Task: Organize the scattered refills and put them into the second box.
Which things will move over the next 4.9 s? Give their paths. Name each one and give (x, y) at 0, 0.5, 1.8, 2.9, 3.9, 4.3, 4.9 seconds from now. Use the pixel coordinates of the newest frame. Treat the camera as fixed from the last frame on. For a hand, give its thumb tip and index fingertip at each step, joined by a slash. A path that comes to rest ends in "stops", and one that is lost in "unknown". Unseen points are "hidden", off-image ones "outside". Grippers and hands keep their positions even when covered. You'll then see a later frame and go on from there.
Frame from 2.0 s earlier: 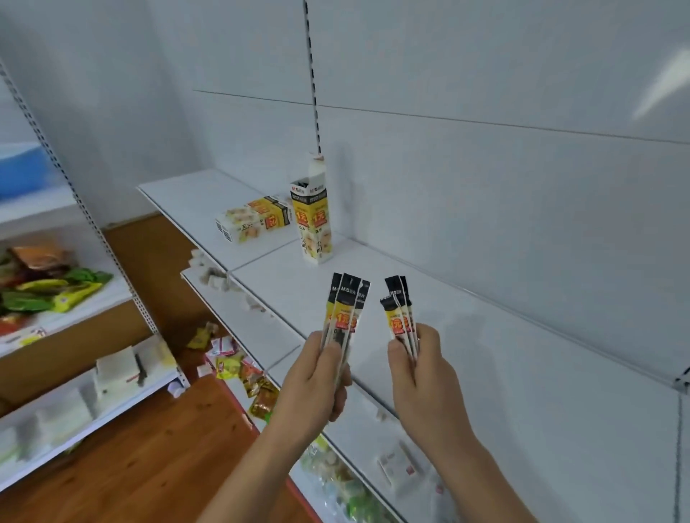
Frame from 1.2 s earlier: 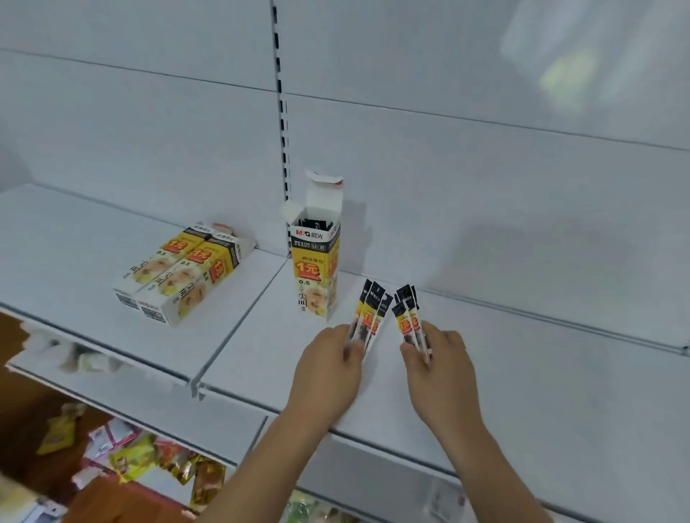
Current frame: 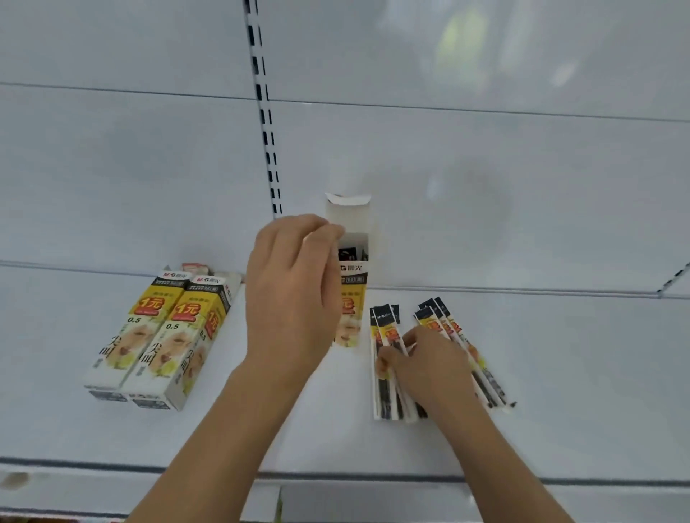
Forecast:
open yellow and white refill box: (349, 293) (359, 299) (359, 307) stops
pair of packaged pen refills: (397, 361) (392, 362) (404, 192) (348, 257) hidden hidden hidden
pair of packaged pen refills: (381, 363) (381, 363) (381, 363) (381, 363) (391, 365) (394, 362) (477, 119)
left hand: (322, 249)/(328, 234) (332, 270)/(338, 267) (346, 285)/(331, 252) (340, 270)/(335, 237) (329, 270)/(337, 239) (333, 273)/(338, 241) (337, 276)/(338, 241)
right hand: (385, 349)/(403, 356) (373, 346)/(393, 351) (398, 188)/(386, 186) (358, 246)/(346, 248) (374, 355)/(392, 357) (382, 351)/(397, 350) (477, 130)/(460, 150)

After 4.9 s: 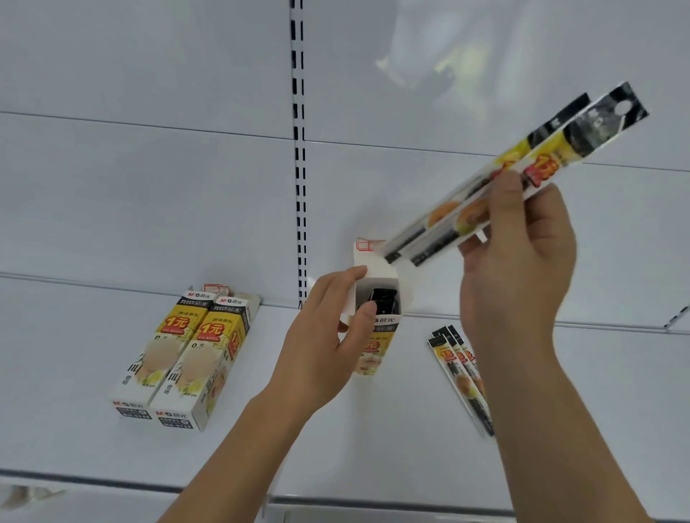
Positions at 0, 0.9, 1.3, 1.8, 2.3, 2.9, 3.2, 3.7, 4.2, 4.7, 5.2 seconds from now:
open yellow and white refill box: (376, 330) (375, 332) (375, 329) (376, 330) (373, 331) (372, 329) (371, 330) (399, 334) (423, 337) (423, 336) (429, 347)
pair of packaged pen refills: (512, 178) (376, 226) (373, 272) (373, 287) hidden hidden hidden hidden hidden hidden hidden
pair of packaged pen refills: (468, 367) (468, 367) (468, 367) (468, 367) (468, 367) (468, 367) (468, 367) (468, 367) (491, 364) (490, 361) outside
left hand: (366, 305)/(365, 270) (368, 302)/(365, 269) (365, 299)/(366, 267) (365, 298)/(366, 265) (362, 297)/(363, 265) (359, 293)/(363, 263) (358, 292)/(364, 265) (390, 297)/(393, 273) (412, 302)/(415, 276) (412, 300)/(411, 275) (424, 314)/(416, 284)
right hand: (503, 181)/(490, 198) (381, 229)/(367, 226) (382, 263)/(372, 243) (389, 275)/(371, 274) (393, 288)/(354, 290) (402, 287)/(382, 286) (388, 301)/(376, 303) (467, 324)/(463, 315) (468, 376)/(468, 383) (456, 368)/(462, 363) (506, 267)/(504, 275)

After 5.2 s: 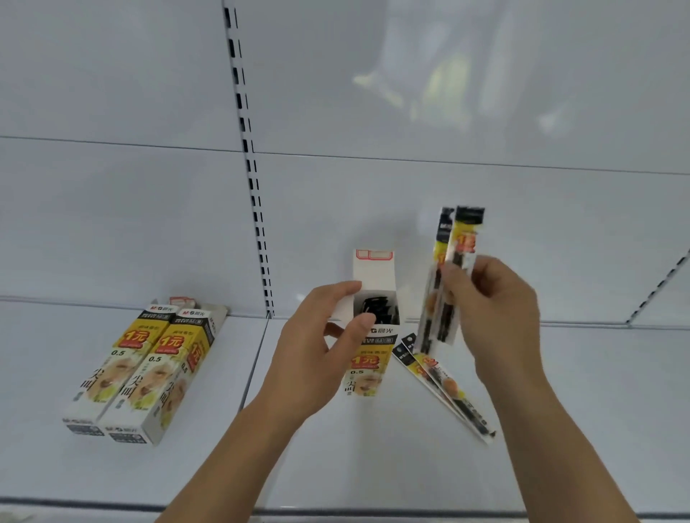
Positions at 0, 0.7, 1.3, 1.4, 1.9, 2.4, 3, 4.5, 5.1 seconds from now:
open yellow and white refill box: (373, 348) (356, 356) (354, 354) (353, 354) (355, 349) (352, 348) (349, 345) (349, 348) (344, 348)
pair of packaged pen refills: (451, 278) (291, 224) (246, 217) (250, 237) (297, 246) (306, 278) (306, 286) (312, 303) hidden
left hand: (366, 316)/(362, 287) (357, 327)/(351, 289) (355, 326)/(350, 287) (355, 327)/(349, 288) (356, 321)/(350, 286) (351, 318)/(348, 289) stops
right hand: (449, 267)/(447, 275) (388, 229)/(384, 225) (376, 231)/(370, 223) (370, 236)/(361, 232) (362, 250)/(353, 247) (357, 280)/(348, 271) (373, 290)/(356, 275) (354, 290)/(347, 294) (364, 314)/(356, 320)

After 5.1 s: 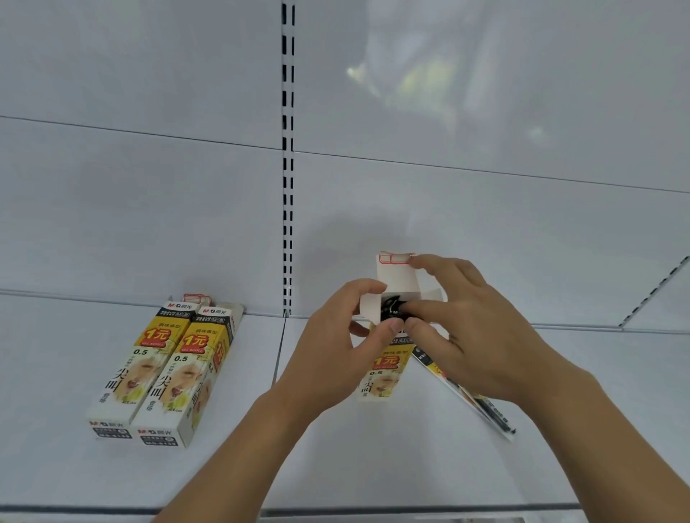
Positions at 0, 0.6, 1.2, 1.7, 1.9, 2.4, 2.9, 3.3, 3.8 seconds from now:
open yellow and white refill box: (388, 352) (406, 351) (419, 353) (419, 358) (419, 359) (418, 360) (416, 358) (415, 352) (411, 352)
pair of packaged pen refills: (464, 390) (464, 390) (478, 384) (522, 298) (674, 217) (545, 244) (490, 260) (494, 243) (475, 260)
left hand: (395, 321)/(386, 292) (406, 317)/(401, 289) (415, 325)/(404, 293) (414, 330)/(400, 296) (416, 331)/(402, 296) (417, 330)/(404, 295) (414, 327)/(405, 296) (414, 319)/(404, 288) (410, 321)/(401, 290)
right hand: (413, 318)/(396, 323) (455, 356)/(451, 345) (439, 362)/(450, 371) (479, 273)/(482, 298) (573, 184)/(563, 206) (461, 215)/(464, 218) (429, 251)/(427, 252) (425, 247)/(420, 231) (428, 270)/(421, 277)

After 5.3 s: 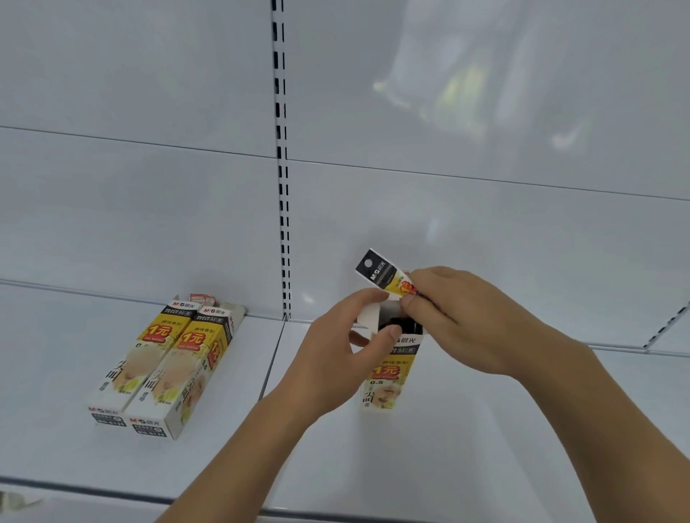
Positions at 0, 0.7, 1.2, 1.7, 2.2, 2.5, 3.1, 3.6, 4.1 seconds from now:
open yellow and white refill box: (392, 359) (391, 361) (392, 362) (392, 360) (391, 359) (391, 354) (403, 306) (398, 294) (400, 287)
pair of packaged pen refills: (405, 286) (422, 233) (390, 289) (402, 308) hidden hidden hidden hidden hidden
left hand: (393, 328)/(389, 296) (394, 327)/(386, 298) (392, 331)/(391, 295) (394, 326)/(389, 293) (391, 325)/(384, 290) (397, 335)/(382, 289) (405, 297)/(397, 250) (397, 292)/(394, 247) (414, 358)/(393, 317)
right hand: (404, 295)/(415, 318) (424, 231)/(408, 226) (391, 294)/(380, 299) (404, 304)/(388, 302) (416, 316)/(379, 311) (418, 326)/(386, 304) (422, 349)/(441, 294) (413, 351)/(428, 304) (431, 384)/(456, 340)

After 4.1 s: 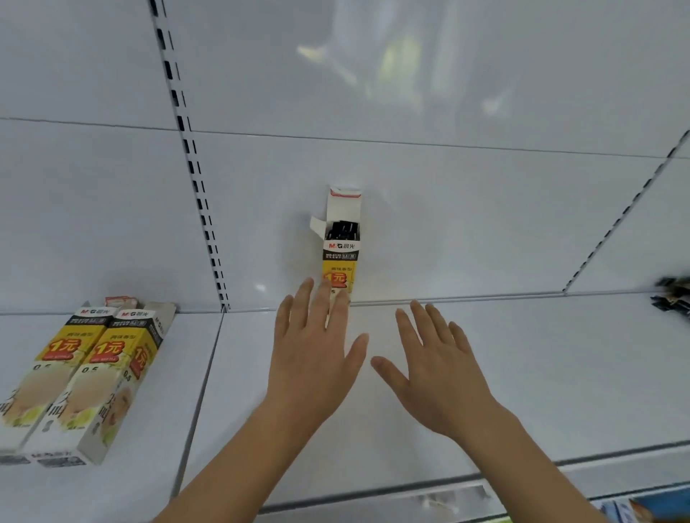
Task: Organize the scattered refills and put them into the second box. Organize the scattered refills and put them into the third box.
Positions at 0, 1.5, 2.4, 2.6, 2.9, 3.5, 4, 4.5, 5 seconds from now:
left hand: (360, 334)/(337, 296) outside outside outside outside outside outside outside outside
right hand: (378, 358)/(401, 310) outside outside outside outside outside outside outside outside

